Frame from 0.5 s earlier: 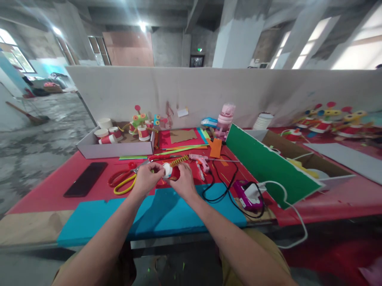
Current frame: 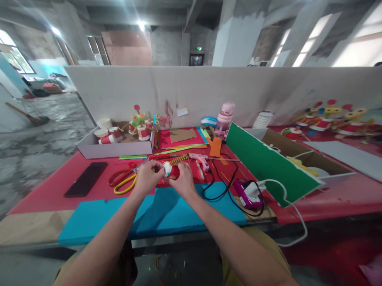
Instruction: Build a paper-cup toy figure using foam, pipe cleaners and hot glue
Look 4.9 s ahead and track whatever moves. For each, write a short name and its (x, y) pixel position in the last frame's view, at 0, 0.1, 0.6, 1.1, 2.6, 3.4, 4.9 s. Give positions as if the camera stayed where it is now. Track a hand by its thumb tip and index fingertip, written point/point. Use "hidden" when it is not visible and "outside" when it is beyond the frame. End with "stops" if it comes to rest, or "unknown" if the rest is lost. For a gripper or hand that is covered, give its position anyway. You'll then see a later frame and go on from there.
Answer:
red and white paper cup with striped arms: (171, 170) (171, 170) (168, 176) (175, 178) (175, 171) stops
left hand: (162, 169)/(163, 170) (162, 169)/(163, 170) (163, 172)/(163, 173) (170, 174)/(170, 176) (175, 168)/(174, 168) (156, 165)/(158, 169) (170, 168)/(175, 169)
right hand: (166, 175)/(172, 167) (165, 176)/(171, 167) (183, 174)/(192, 172) (166, 181)/(171, 171) (174, 165)/(171, 166) (165, 228)/(158, 224) (176, 169)/(178, 170)

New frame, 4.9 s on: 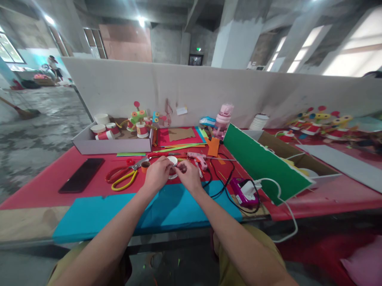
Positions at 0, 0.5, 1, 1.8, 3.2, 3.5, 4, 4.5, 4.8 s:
red and white paper cup with striped arms: (172, 168) (173, 167) (173, 168) (172, 168) (180, 170) (179, 172) (179, 176) (174, 180) (172, 179)
left hand: (170, 166)/(175, 167) (171, 167)/(175, 169) (170, 169)/(176, 169) (168, 166)/(173, 165) (174, 170)/(178, 166) (174, 168)/(178, 163) (173, 171)/(174, 171) (168, 173)/(172, 173) (167, 174)/(169, 173)
right hand: (175, 167)/(178, 168) (174, 168)/(176, 170) (175, 167)/(179, 171) (183, 166)/(183, 165) (177, 167)/(177, 162) (177, 167)/(181, 165) (187, 169)/(179, 159) (177, 170)/(170, 163) (178, 170)/(169, 160)

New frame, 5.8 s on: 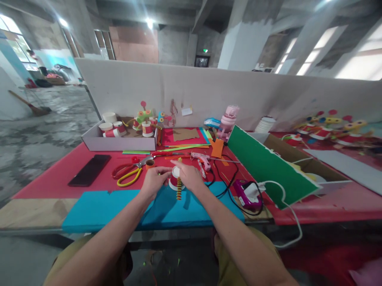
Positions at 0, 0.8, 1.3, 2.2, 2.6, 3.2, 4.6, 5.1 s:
red and white paper cup with striped arms: (175, 178) (176, 177) (175, 177) (176, 178) (176, 178) (177, 176) (179, 163) (179, 163)
small green foam piece: hidden hidden hidden (160, 175) (152, 184) hidden hidden hidden
left hand: (173, 172)/(174, 171) (174, 173)/(171, 175) (172, 175)/(172, 173) (172, 176)/(170, 176) (168, 191)/(162, 192) (163, 173)/(166, 167) (178, 195)/(183, 194) (174, 168)/(172, 162)
right hand: (180, 169)/(173, 160) (180, 169)/(173, 162) (180, 169)/(173, 164) (180, 169)/(174, 165) (180, 167)/(174, 159) (171, 175)/(183, 165) (211, 158)/(207, 157) (202, 162)/(207, 161)

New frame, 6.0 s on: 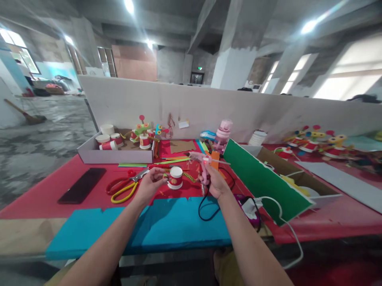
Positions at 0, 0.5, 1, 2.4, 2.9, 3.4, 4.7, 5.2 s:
pink hot glue gun: (202, 161) (189, 168) (188, 168) (186, 170) (186, 170) (187, 170) (207, 163) (206, 164)
right hand: (204, 162)/(201, 167) (189, 173)/(187, 174) (188, 175)/(188, 176) (186, 175)/(186, 179) unknown

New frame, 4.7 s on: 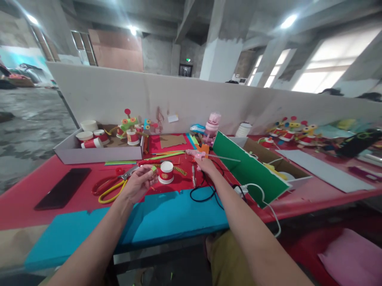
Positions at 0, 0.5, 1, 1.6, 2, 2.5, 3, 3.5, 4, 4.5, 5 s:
red and white paper cup with striped arms: (167, 172) (167, 172) (167, 172) (170, 172) (173, 172) (175, 172) (174, 172) (173, 172) (170, 172) (167, 174) (167, 175)
pink hot glue gun: (197, 156) (196, 157) (196, 162) stops
small green foam piece: (154, 168) (156, 170) (156, 171) (153, 165) (167, 158) (172, 162) (171, 163) (171, 162) (168, 164) hidden hidden
left hand: (154, 172)/(153, 169) (156, 173)/(155, 170) (156, 173)/(155, 170) (154, 167)/(152, 163) (167, 162)/(166, 159) (168, 164)/(171, 164) (169, 164)/(170, 163) (167, 165)/(169, 164) (162, 159)/(162, 158) (165, 163)/(169, 165) (165, 166)/(165, 171)
right hand: (194, 158)/(195, 164) (194, 158)/(192, 166) (195, 164)/(197, 167) (164, 171)/(172, 160) (166, 174)/(169, 164) stops

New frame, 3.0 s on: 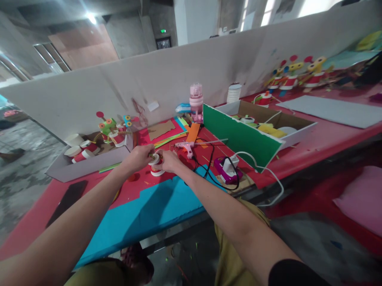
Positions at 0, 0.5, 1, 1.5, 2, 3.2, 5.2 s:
left hand: (151, 157)/(153, 156) (151, 158)/(154, 157) (141, 154)/(143, 154) (148, 158)/(154, 158) (149, 160)/(151, 165) (137, 183)/(143, 181) (155, 167)/(151, 150)
right hand: (153, 167)/(155, 157) (153, 167)/(155, 157) (153, 167)/(155, 158) (153, 169)/(153, 159) (154, 168)/(154, 159) (160, 157)/(162, 150) (172, 146)/(174, 153)

